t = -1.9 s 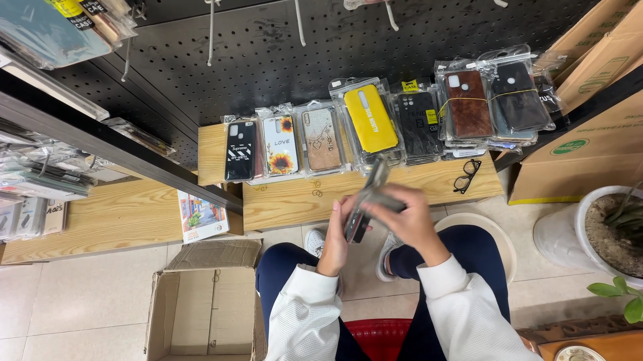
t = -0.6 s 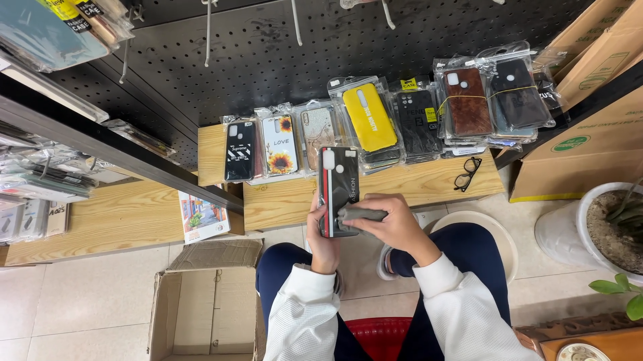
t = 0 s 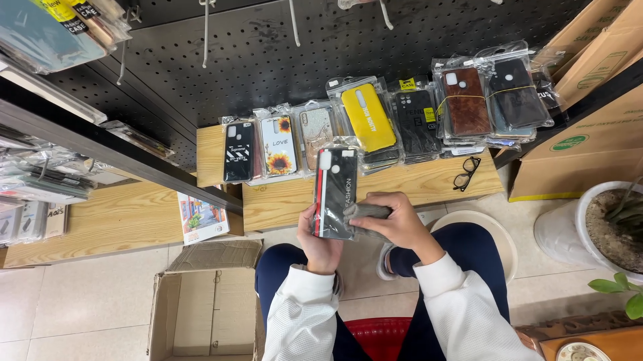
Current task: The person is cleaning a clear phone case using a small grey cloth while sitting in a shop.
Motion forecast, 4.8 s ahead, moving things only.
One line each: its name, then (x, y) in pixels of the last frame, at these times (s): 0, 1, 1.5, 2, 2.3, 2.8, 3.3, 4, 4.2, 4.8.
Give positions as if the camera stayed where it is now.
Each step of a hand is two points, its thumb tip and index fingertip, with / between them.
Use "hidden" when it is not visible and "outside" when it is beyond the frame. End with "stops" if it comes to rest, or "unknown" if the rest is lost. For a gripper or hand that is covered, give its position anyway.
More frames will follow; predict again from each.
black phone case with red and white stripe in plastic sleeve: (336, 192) (362, 201) (370, 211) (365, 204) (342, 191) (335, 190) (338, 191) (362, 195) (367, 201) (353, 190)
small grey cloth: (368, 212) (405, 182) (394, 186) (383, 195) (359, 220) (366, 208) (372, 205) (374, 199) (397, 185) (392, 190)
left hand: (313, 204)/(327, 193) (345, 208)/(362, 184) (365, 221)/(376, 194) (340, 201)/(364, 187) (314, 196)/(329, 175) (313, 200)/(318, 182) (313, 203)/(322, 188) (344, 202)/(361, 188) (361, 210)/(371, 186) (344, 197)/(336, 178)
right hand: (347, 221)/(352, 216) (393, 172)/(395, 174) (372, 180)/(375, 178) (359, 197)/(363, 193) (341, 230)/(337, 221) (345, 213)/(346, 205) (346, 212)/(352, 208) (354, 202)/(356, 194) (379, 176)/(382, 178) (377, 188)/(383, 193)

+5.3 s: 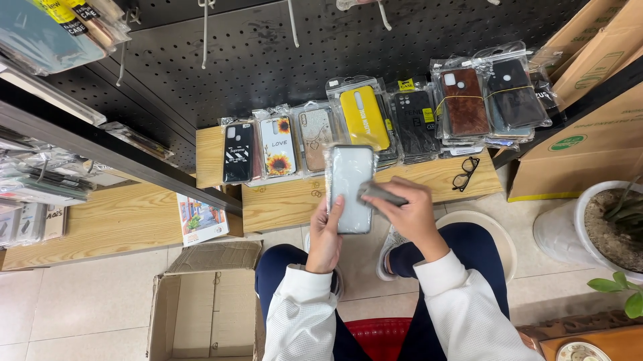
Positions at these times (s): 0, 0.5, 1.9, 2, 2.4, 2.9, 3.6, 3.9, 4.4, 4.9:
black phone case with red and white stripe in plastic sleeve: (352, 189) (360, 192) (380, 266) (381, 272) (365, 276) (363, 267) (378, 282) (365, 276) (381, 297) (383, 298)
small grey cloth: (381, 194) (394, 184) (407, 236) (399, 257) (381, 296) (377, 298) (401, 265) (391, 294) (403, 282) (405, 283)
left hand: (339, 195)/(343, 181) (354, 200)/(347, 182) (349, 258)/(385, 250) (343, 269)/(382, 255) (331, 280)/(360, 261) (327, 276)/(355, 255) (348, 284)/(375, 264) (333, 282)/(359, 258) (356, 299)/(386, 277) (379, 306)/(383, 275)
right hand: (364, 193)/(365, 188) (375, 179)/(379, 176) (392, 230)/(395, 231) (382, 248)/(387, 250) (362, 295)/(369, 291) (358, 301)/(362, 290) (386, 264)/(388, 262) (367, 297)/(370, 293) (383, 278)/(385, 277) (380, 279)/(386, 277)

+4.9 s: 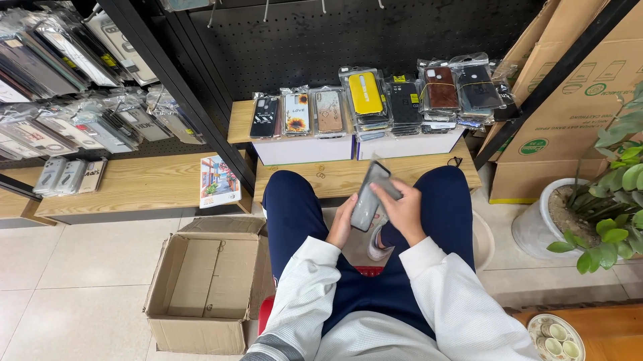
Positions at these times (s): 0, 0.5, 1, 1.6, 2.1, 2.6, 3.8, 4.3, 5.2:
black phone case with red and white stripe in plastic sleeve: (370, 196) (369, 194) (364, 192) (357, 190) (365, 193) (363, 193) (374, 199) (374, 200) (369, 195)
left hand: (366, 191)/(371, 186) (377, 210)/(370, 184) (366, 211)/(358, 185) (362, 210)/(355, 181) (365, 212)/(361, 184) (362, 210)/(359, 184) (369, 223)/(372, 190) (370, 223)/(373, 192) (366, 219)/(366, 189)
right hand: (369, 184)/(373, 183) (370, 183)/(374, 182) (371, 189)/(372, 186) (365, 193)/(369, 189) (375, 183)/(380, 180) (379, 179)/(383, 178) (383, 177)/(389, 174) (379, 178)/(385, 175) (360, 190)/(365, 188)

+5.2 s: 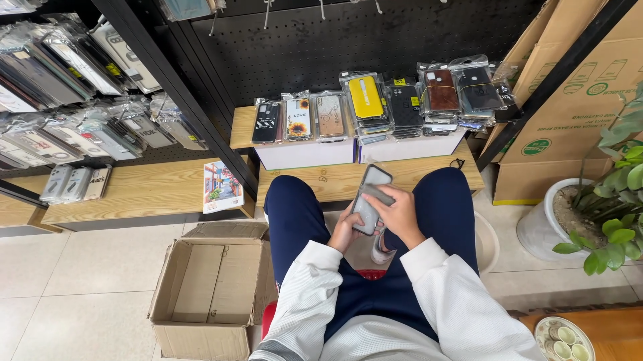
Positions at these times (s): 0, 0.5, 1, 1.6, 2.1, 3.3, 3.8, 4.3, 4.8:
black phone case with red and white stripe in plastic sleeve: (371, 199) (364, 196) (363, 196) (374, 202) (365, 197) (369, 200) (368, 199) (371, 199) (355, 191)
small grey cloth: (378, 195) (384, 189) (393, 182) (386, 190) (372, 201) (378, 195) (373, 199) (381, 191) (380, 190)
left hand: (368, 222)/(367, 192) (361, 219)/(359, 191) (360, 220)/(361, 187) (370, 227)/(371, 195) (365, 221)/(364, 191) (367, 207)/(368, 191) (360, 206)/(361, 193) (366, 208)/(368, 192) (348, 199)/(352, 189)
right hand: (361, 194)/(366, 191) (371, 186)/(375, 185) (381, 180)/(384, 179) (370, 188)/(373, 186) (360, 202)/(359, 195) (363, 194)/(366, 190) (358, 198)/(360, 193) (367, 189)/(371, 187) (368, 191)/(373, 189)

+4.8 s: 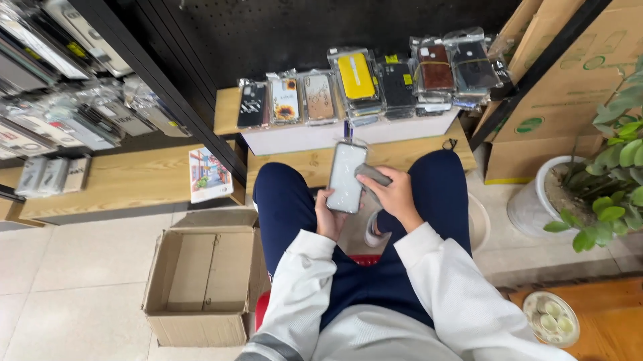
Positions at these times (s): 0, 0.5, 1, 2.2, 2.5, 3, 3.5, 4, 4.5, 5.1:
black phone case with red and white stripe in plastic sleeve: (347, 178) (353, 181) (368, 192) (292, 150) (248, 167) (279, 169) (279, 167) (277, 160) stops
small grey cloth: (373, 175) (380, 171) (382, 170) (405, 154) (392, 160) (396, 167) (393, 169) (387, 165) stops
black Supreme phone case with white print in plastic sleeve: (252, 104) (252, 104) (252, 104) (252, 104) (252, 104) (252, 104) (252, 104) (252, 104) (248, 104) (237, 90)
left hand: (339, 186)/(343, 175) (343, 189)/(353, 181) (364, 202)/(368, 180) (280, 166)/(287, 150) (251, 185)/(246, 171) (289, 182)/(280, 185) (291, 179)/(279, 178) (251, 152)/(263, 154) (237, 116)/(240, 129) (244, 111)/(235, 110)
right hand: (360, 177)/(366, 175) (364, 170)/(369, 169) (365, 170)/(370, 167) (410, 146)/(411, 133) (398, 154)/(398, 145) (400, 165)/(402, 165) (396, 167)/(398, 164) (390, 162)/(391, 162) (387, 158)/(387, 156) (385, 156)/(386, 150)

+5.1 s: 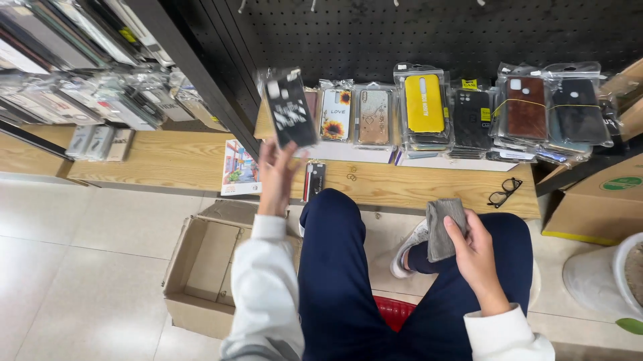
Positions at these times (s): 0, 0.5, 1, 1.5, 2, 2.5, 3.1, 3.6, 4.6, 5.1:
small grey cloth: (445, 227) (452, 248) (442, 255) (424, 266) (420, 275) (426, 263) (428, 263) (416, 274) (440, 260) (454, 259)
black Supreme phone case with white print in plastic sleeve: (289, 108) (380, 213) (408, 233) (392, 222) (394, 224) (407, 234) (413, 242) (413, 242) (404, 234) (401, 238)
left hand: (294, 141)/(284, 136) (387, 249)/(366, 214) (407, 269)/(397, 232) (390, 255)/(381, 223) (389, 257)/(381, 227) (403, 270)/(397, 234) (409, 277)/(405, 240) (407, 274)/(408, 240) (397, 271)/(396, 233) (392, 266)/(400, 248)
right hand: (448, 219)/(449, 210) (441, 241)/(449, 233) (425, 251)/(433, 249) (404, 267)/(411, 261) (401, 273)/(403, 267) (410, 265)/(415, 255) (412, 259)/(417, 253) (398, 276)/(399, 269) (418, 256)/(426, 250) (433, 247)/(439, 245)

